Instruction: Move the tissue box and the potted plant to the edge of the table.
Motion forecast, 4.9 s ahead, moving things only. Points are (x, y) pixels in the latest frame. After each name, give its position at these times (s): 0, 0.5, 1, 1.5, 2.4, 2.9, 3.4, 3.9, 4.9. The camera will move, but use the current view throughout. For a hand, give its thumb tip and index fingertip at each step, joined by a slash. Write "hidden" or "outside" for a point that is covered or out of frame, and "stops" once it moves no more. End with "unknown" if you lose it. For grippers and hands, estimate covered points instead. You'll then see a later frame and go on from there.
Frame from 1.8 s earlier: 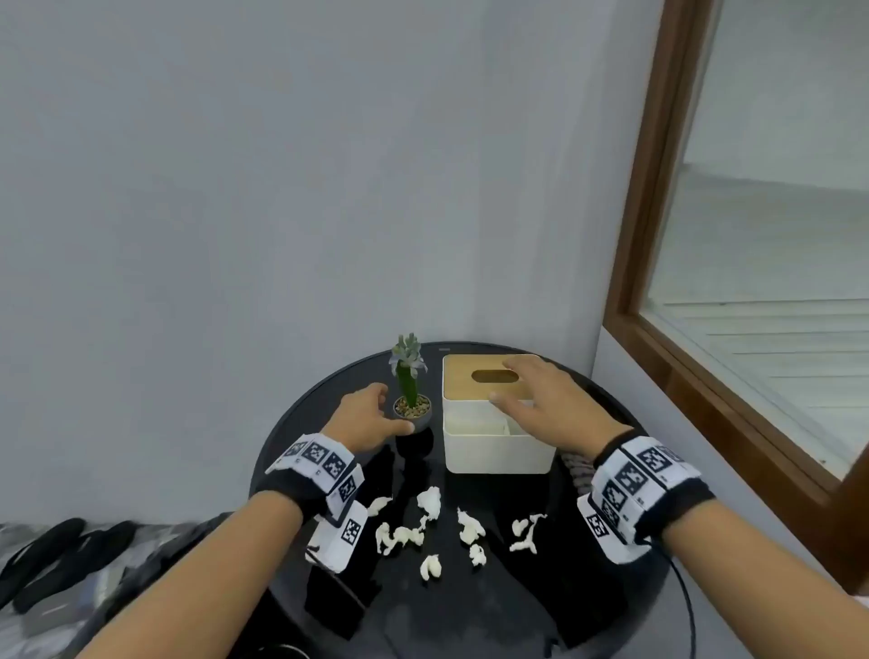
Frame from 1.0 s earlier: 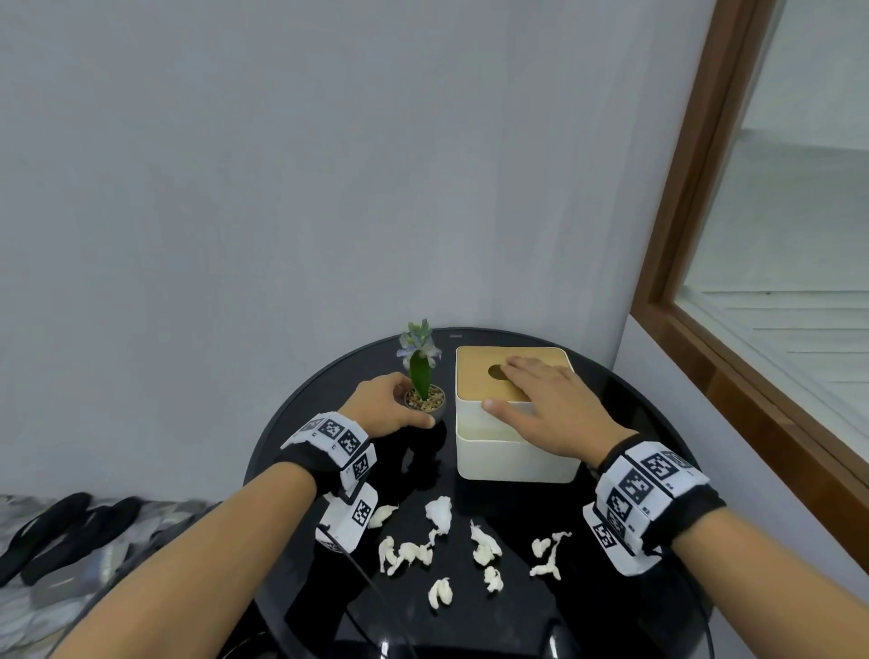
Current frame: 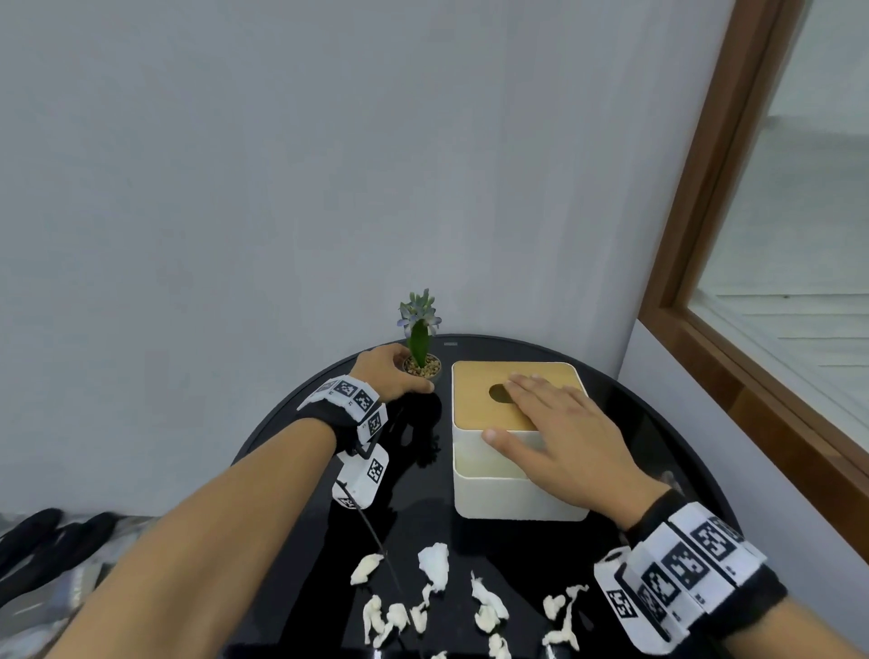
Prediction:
small potted plant: (421, 348) (418, 330) stops
white tissue box with wooden lid: (517, 439) (517, 439) (517, 439) (517, 439) (517, 439) (517, 439) (521, 440) (514, 394) (501, 349)
left hand: (436, 386)/(418, 361) (432, 364)/(417, 343) (429, 364)/(413, 341) (429, 367)/(405, 345) (437, 402)/(416, 376) (494, 468)/(458, 407) (493, 487)/(467, 424) (487, 431)/(467, 393) (474, 379)/(465, 348)
right hand: (492, 427)/(503, 376) (492, 423)/(501, 373) (489, 425)/(500, 377) (493, 424)/(503, 374) (501, 435)/(517, 383) (532, 457)/(552, 392) (555, 496)/(579, 445) (542, 432)/(561, 393) (528, 379)/(540, 352)

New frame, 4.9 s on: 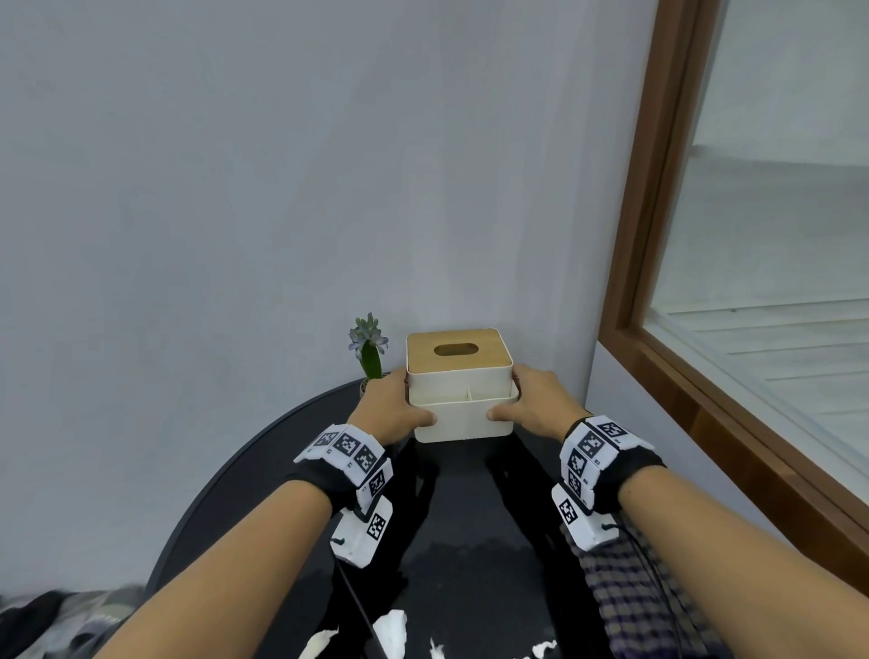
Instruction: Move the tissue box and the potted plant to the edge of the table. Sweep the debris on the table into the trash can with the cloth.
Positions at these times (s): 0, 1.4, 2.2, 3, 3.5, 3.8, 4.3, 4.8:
grey checkered cloth: (638, 598) (638, 598) (638, 598) (616, 565) (536, 628) (515, 652) outside outside
white crumpled paper scraps: (411, 644) (411, 644) (411, 644) (411, 644) (411, 644) (411, 644) outside outside
left hand: (434, 419)/(423, 386) (420, 513)/(390, 463) outside/(362, 646) outside outside outside outside outside
right hand: (489, 414)/(501, 384) (502, 525)/(520, 460) outside/(563, 611) (594, 596)/(609, 534) outside/(536, 609) outside outside outside

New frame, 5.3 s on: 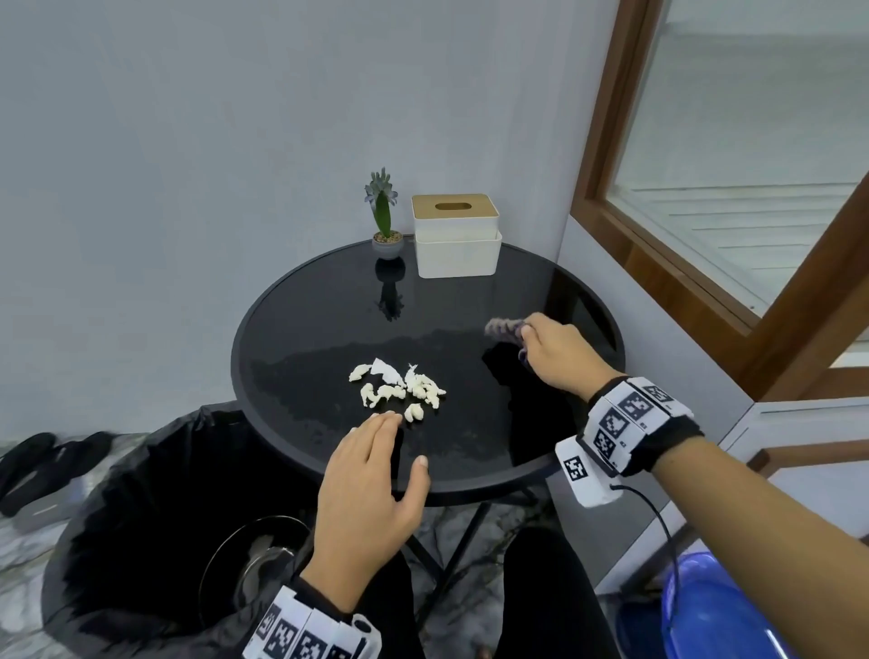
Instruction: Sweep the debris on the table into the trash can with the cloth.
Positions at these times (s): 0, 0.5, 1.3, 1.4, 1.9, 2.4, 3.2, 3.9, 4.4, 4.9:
grey checkered cloth: (509, 332) (476, 340) (501, 369) (528, 362) (504, 389) (465, 393) (423, 370) (338, 359) (339, 358) (354, 357)
white crumpled paper scraps: (399, 389) (399, 389) (399, 389) (399, 389) (399, 389) (399, 391) (380, 387) (335, 393) (345, 393) (341, 405)
left hand: (422, 462)/(400, 419) (419, 463)/(400, 423) (421, 465)/(401, 424) (419, 463)/(400, 423) (424, 462)/(405, 423) (422, 462)/(403, 421) (374, 463)/(350, 425) (361, 470)/(349, 434) (331, 470)/(314, 430) (330, 471)/(311, 429)
right hand: (528, 327)/(524, 338) (479, 355)/(474, 344) (523, 375)/(512, 376) (540, 374)/(536, 376) (505, 416)/(506, 381) (481, 401)/(466, 407) (420, 394)/(424, 380) (367, 356)/(357, 363) (367, 350)/(364, 357) (385, 344)/(377, 353)

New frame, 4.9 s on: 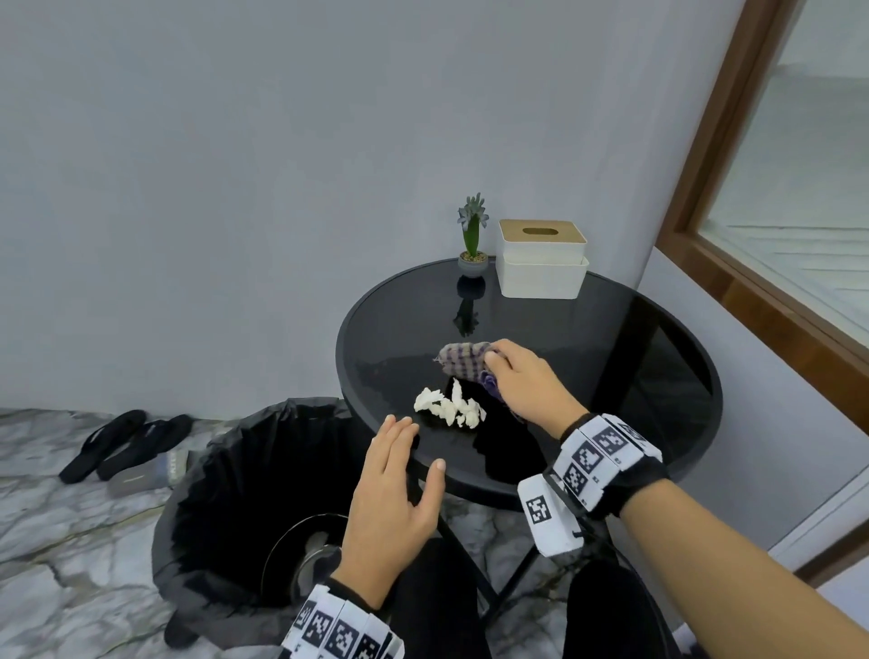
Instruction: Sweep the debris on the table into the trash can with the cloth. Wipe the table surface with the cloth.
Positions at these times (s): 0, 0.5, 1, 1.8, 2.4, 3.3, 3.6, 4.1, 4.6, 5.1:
grey checkered cloth: (467, 361) (494, 396) (452, 387) (340, 358) (317, 349) (365, 366) (345, 377) (387, 428) (408, 390) (410, 374)
white crumpled paper scraps: (451, 405) (449, 406) (429, 401) (339, 383) (317, 565) stops
left hand: (440, 464)/(419, 424) (437, 460)/(407, 412) (401, 457)/(367, 406) (324, 448)/(297, 416) (312, 454)/(288, 424) (333, 452)/(309, 418) (324, 459)/(299, 425) (338, 454)/(313, 421) (341, 453)/(316, 420) (361, 433)/(338, 402)
right hand: (490, 353)/(480, 361) (500, 408)/(504, 411) (451, 405)/(456, 397) (333, 381)/(344, 367) (332, 345)/(327, 353) (366, 380)/(369, 371) (351, 387)/(351, 388) (402, 439)/(396, 446) (397, 413)/(410, 381) (403, 395)/(413, 367)

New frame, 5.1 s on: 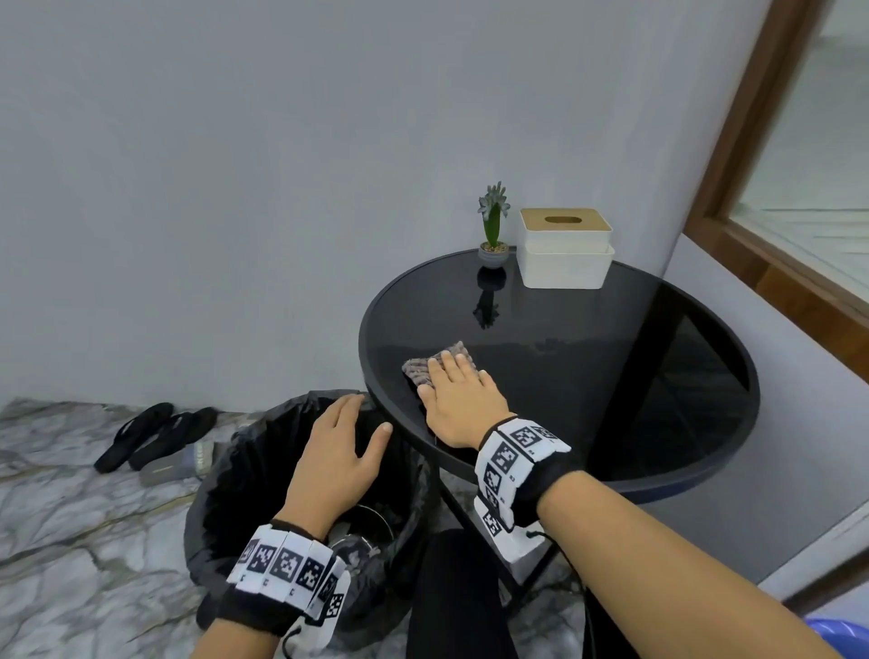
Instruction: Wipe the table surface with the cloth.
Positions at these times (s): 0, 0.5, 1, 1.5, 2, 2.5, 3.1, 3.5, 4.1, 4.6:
grey checkered cloth: (433, 365) (541, 361) (448, 380) (486, 415) (516, 390) (569, 392) (535, 391) (580, 366) (606, 380) (588, 368)
left hand: (386, 424)/(363, 393) (409, 414)/(386, 380) (407, 418)/(386, 383) (411, 417)/(390, 382) (409, 415)/(388, 383) (476, 424)/(451, 381) (475, 430)/(443, 382) (473, 431)/(448, 385) (473, 431)/(446, 385) (531, 429)/(498, 387)
right hand: (427, 386)/(436, 358) (530, 378)/(541, 353) (444, 402)/(445, 369) (503, 444)/(480, 405) (512, 414)/(512, 380) (570, 416)/(568, 383) (543, 418)/(531, 382) (575, 386)/(578, 359) (611, 404)/(603, 372) (590, 392)/(585, 363)

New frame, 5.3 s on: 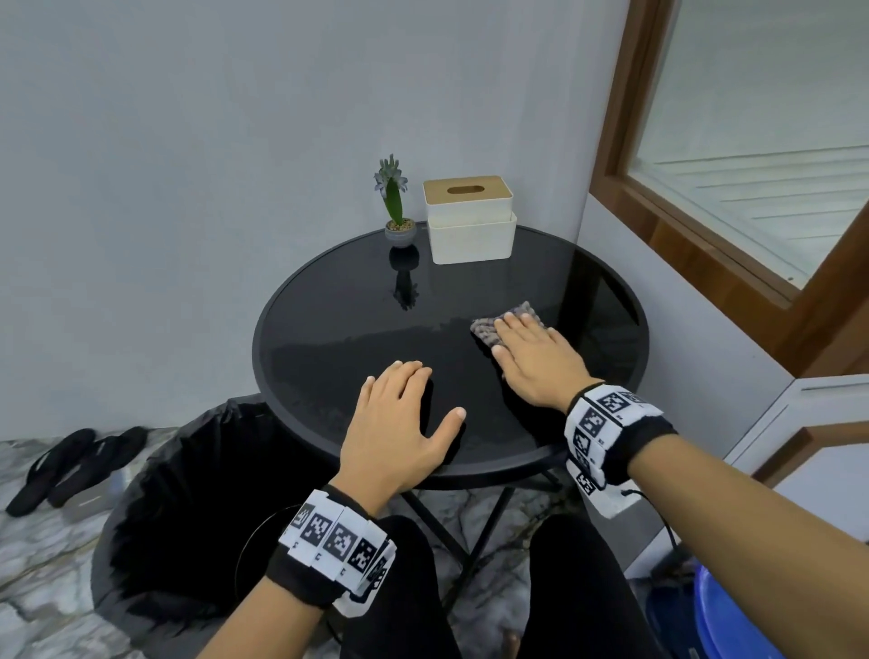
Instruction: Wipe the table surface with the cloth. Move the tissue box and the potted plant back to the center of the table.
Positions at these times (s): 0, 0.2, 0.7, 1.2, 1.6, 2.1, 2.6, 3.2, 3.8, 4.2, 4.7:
grey checkered cloth: (504, 326) (499, 351) (519, 321) (542, 353) (526, 335) (556, 332) (559, 347) (588, 304) stops
left hand: (459, 409)/(430, 368) (463, 410)/(434, 367) (464, 414)/(440, 371) (464, 416)/(441, 373) (465, 416)/(442, 374) (465, 416)/(442, 375) (480, 407)/(458, 373) (479, 409)/(456, 377) (483, 376)/(452, 326) (463, 286)/(431, 245) (460, 239)/(437, 222)
right hand: (499, 347)/(500, 319) (504, 376)/(496, 343) (515, 341)/(519, 315) (550, 378)/(539, 346) (524, 359)/(518, 330) (548, 355)/(547, 326) (562, 374)/(547, 341) (568, 325)/(578, 298) (558, 330)/(577, 296) (529, 295)/(553, 244) (498, 240)/(516, 216)

